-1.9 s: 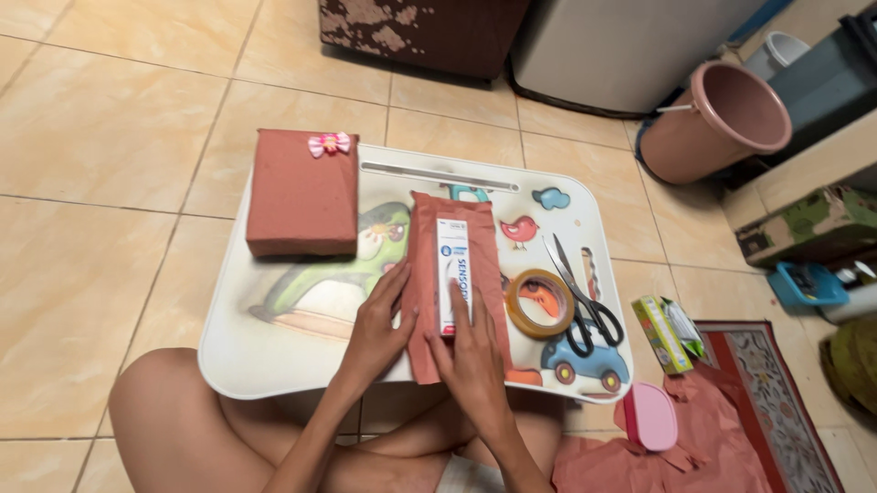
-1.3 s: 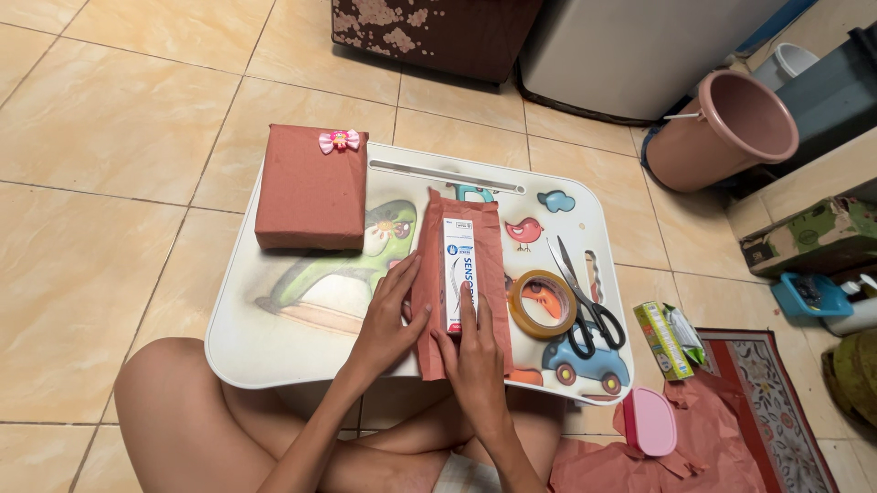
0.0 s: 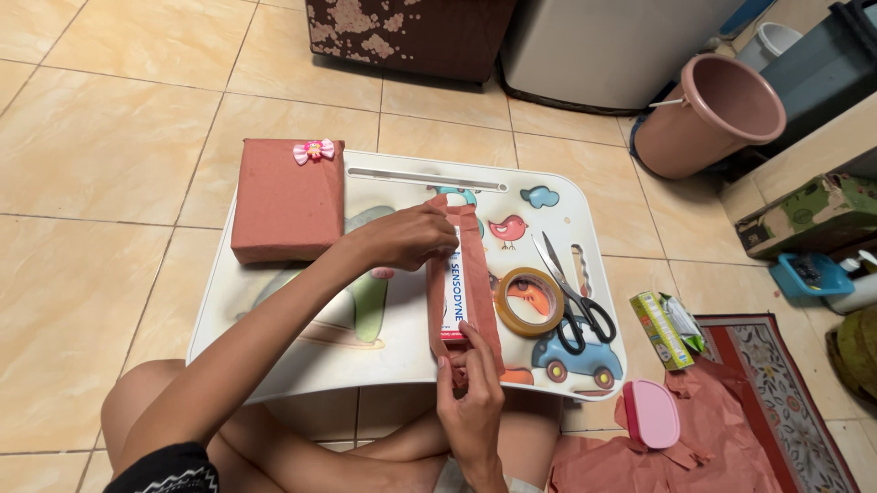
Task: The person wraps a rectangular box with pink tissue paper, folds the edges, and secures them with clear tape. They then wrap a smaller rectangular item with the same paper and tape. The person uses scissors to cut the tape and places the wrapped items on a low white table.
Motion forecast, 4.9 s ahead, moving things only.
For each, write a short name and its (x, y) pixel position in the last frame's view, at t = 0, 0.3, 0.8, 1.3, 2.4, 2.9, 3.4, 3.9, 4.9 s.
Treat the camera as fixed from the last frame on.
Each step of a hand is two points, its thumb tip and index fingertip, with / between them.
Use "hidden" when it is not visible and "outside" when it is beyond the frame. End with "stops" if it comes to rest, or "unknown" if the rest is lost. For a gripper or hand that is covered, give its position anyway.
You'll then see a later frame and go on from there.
white Sensodyne toothpaste box: (452, 282) (456, 282) (458, 277) (461, 278) (460, 283) (450, 286) (457, 282) (471, 269) (638, 334)
small narrow pink paper sheet: (467, 288) (465, 289) (455, 284) (455, 285) (452, 287) (441, 285) (448, 297) (465, 297) (473, 281)
left hand: (432, 251)/(436, 255) (436, 251)/(441, 249) (437, 250)/(439, 245) (435, 245)/(448, 242) (441, 264)/(476, 255) (454, 263)/(459, 259) (441, 244)/(468, 229) (452, 227)/(464, 199) (440, 293)/(441, 264)
right hand: (446, 359)/(449, 365) (448, 356)/(453, 363) (453, 357)/(467, 338) (440, 350)/(459, 313) (493, 316)/(494, 310) (482, 324)/(486, 311) (458, 336)/(471, 302) (491, 313)/(520, 284) (640, 356)/(667, 346)

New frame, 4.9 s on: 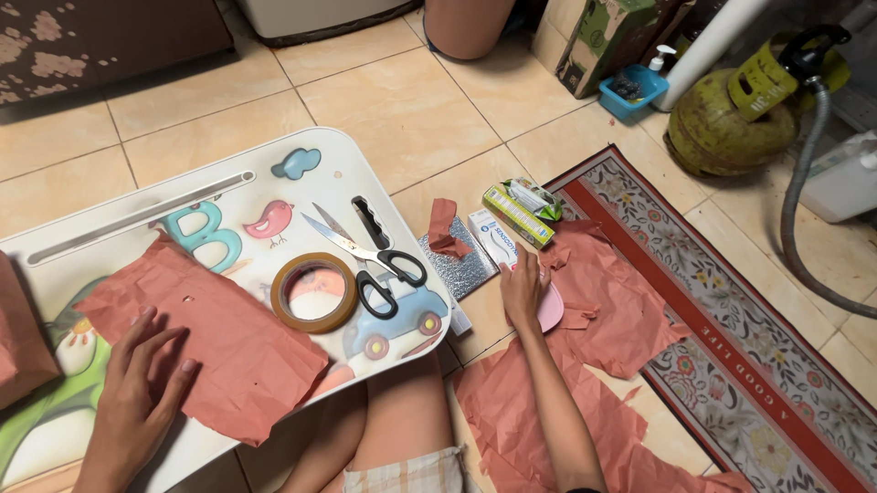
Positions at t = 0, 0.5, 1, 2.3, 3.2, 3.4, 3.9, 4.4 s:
small narrow pink paper sheet: (206, 336) (206, 336) (206, 336) (206, 336) (206, 336) (206, 336) (210, 361) (240, 376)
white toothpaste box: (459, 320) (459, 320) (459, 320) (459, 320) hidden hidden (518, 277) (463, 282)
small torn pink paper scrap: (445, 229) (445, 229) (445, 229) (558, 233) hidden hidden hidden hidden
left hand: (191, 367)/(176, 334) (197, 366)/(183, 333) (197, 367)/(182, 333) (198, 368)/(180, 332) (200, 369)/(183, 337) (202, 374)/(188, 340) (166, 392)/(149, 358) (208, 378)/(197, 353)
right hand: (502, 266)/(519, 243) (516, 236)/(534, 222) (529, 247)/(544, 227) (545, 250)/(547, 247) (448, 288)/(452, 272) (451, 311)/(449, 294) (535, 300)/(514, 286) (468, 306)/(471, 282)

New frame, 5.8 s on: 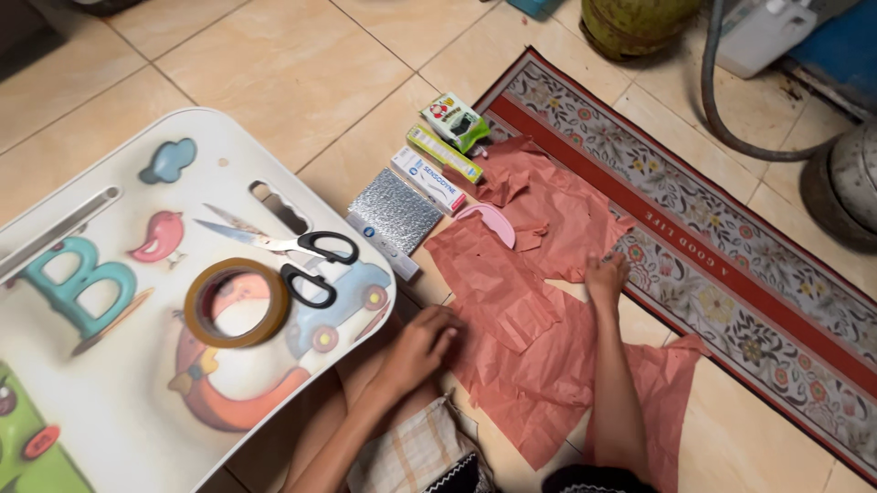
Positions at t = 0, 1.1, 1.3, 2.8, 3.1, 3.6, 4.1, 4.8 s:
large crumpled pink paper sheet: (555, 212) (657, 246) (425, 328) (87, 482) outside outside outside outside
roll of clear yellowish tape: (237, 303) (237, 303) (237, 303) hidden hidden (224, 234) (154, 189) (156, 194)
left hand: (450, 334)/(456, 326) (422, 385)/(429, 368) (348, 363)/(343, 325) outside outside outside outside outside
right hand: (589, 251)/(612, 247) (730, 279)/(730, 266) (501, 407)/(495, 402) (230, 360)/(209, 303) (231, 331)/(223, 317) (252, 283)/(244, 280) (174, 226)/(158, 212) (27, 416)/(38, 405)

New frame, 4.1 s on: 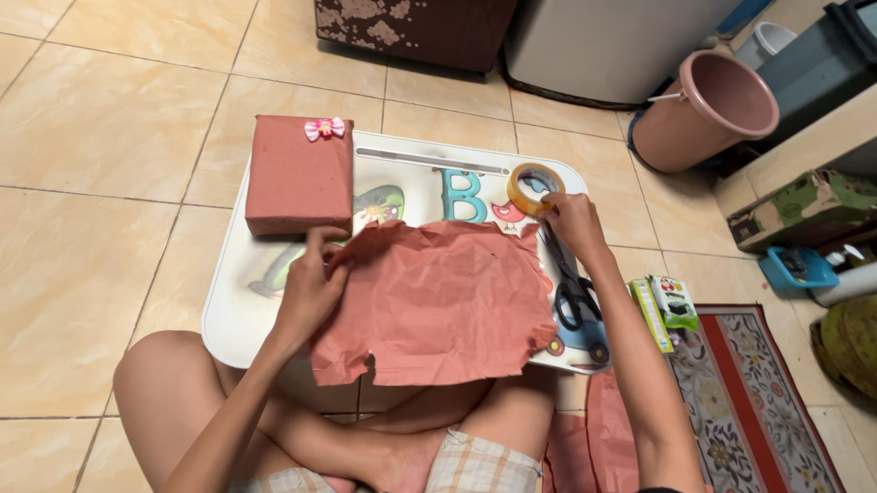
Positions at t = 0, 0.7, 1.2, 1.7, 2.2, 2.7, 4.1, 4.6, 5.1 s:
large crumpled pink paper sheet: (432, 303) (436, 307) (434, 302) (438, 302) (431, 296) (431, 297) (453, 283) stops
left hand: (345, 263)/(338, 233) (373, 223)/(378, 208) (372, 215)/(372, 186) (461, 322)/(458, 263) (453, 285)/(450, 245) (440, 291)/(433, 237) (493, 391)/(509, 377) (466, 369)/(477, 346) (470, 360)/(481, 340)
right hand: (543, 213)/(542, 201) (439, 235)/(438, 235) (451, 217)/(455, 216) (443, 211)/(438, 204) (460, 287)/(472, 251) (472, 269)/(498, 230) (684, 396)/(685, 394) (703, 408)/(713, 416) (617, 335)/(621, 330)

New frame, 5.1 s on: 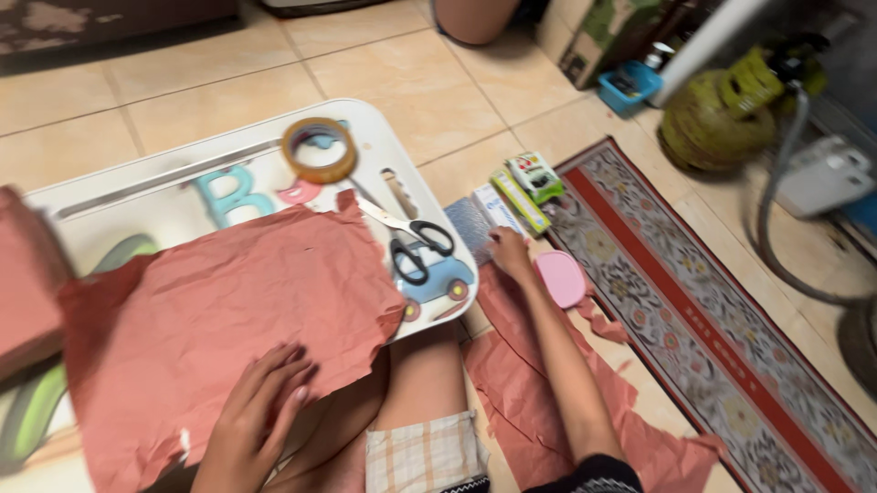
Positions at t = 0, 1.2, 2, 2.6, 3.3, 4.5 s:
large crumpled pink paper sheet: (230, 336) (208, 340) (217, 348) (230, 341) (231, 346) (230, 321)
flat shiny silver box: (470, 227) (549, 168) (249, 334) (225, 343) (169, 379) (146, 361)
left hand: (298, 395)/(303, 365) (55, 442)/(3, 413) (61, 438)/(27, 430) (78, 431)/(72, 446) (70, 430)/(54, 431) (48, 370)/(58, 384)
right hand: (488, 242)/(490, 235) (576, 183)/(585, 177) (310, 303)/(310, 299) (288, 311)/(307, 296) (251, 361)/(257, 312) (240, 387)/(216, 337)

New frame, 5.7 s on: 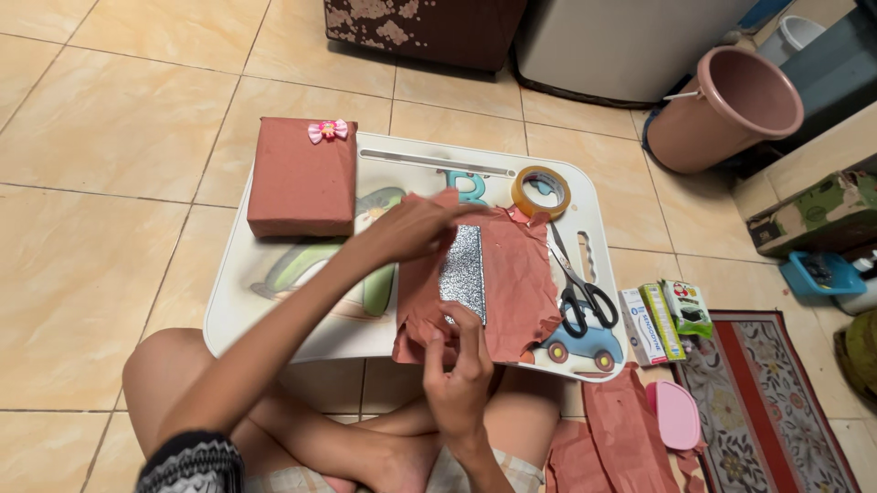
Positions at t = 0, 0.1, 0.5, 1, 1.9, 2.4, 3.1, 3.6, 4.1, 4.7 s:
left hand: (451, 233)/(475, 213) (453, 234)/(472, 228) (465, 212)/(467, 212) (459, 221)/(471, 212) (466, 223)/(472, 215) (463, 225)/(467, 208) (426, 357)/(423, 304) (414, 360)/(424, 309) (410, 359)/(423, 310) (406, 351)/(426, 311)
right hand: (438, 333)/(443, 309) (448, 332)/(440, 309) (465, 337)/(466, 305) (460, 342)/(464, 317) (469, 344)/(471, 321) (429, 330)/(445, 287) (461, 333)/(456, 296) (481, 326)/(466, 298) (487, 336)/(465, 294) (482, 319)/(483, 282)

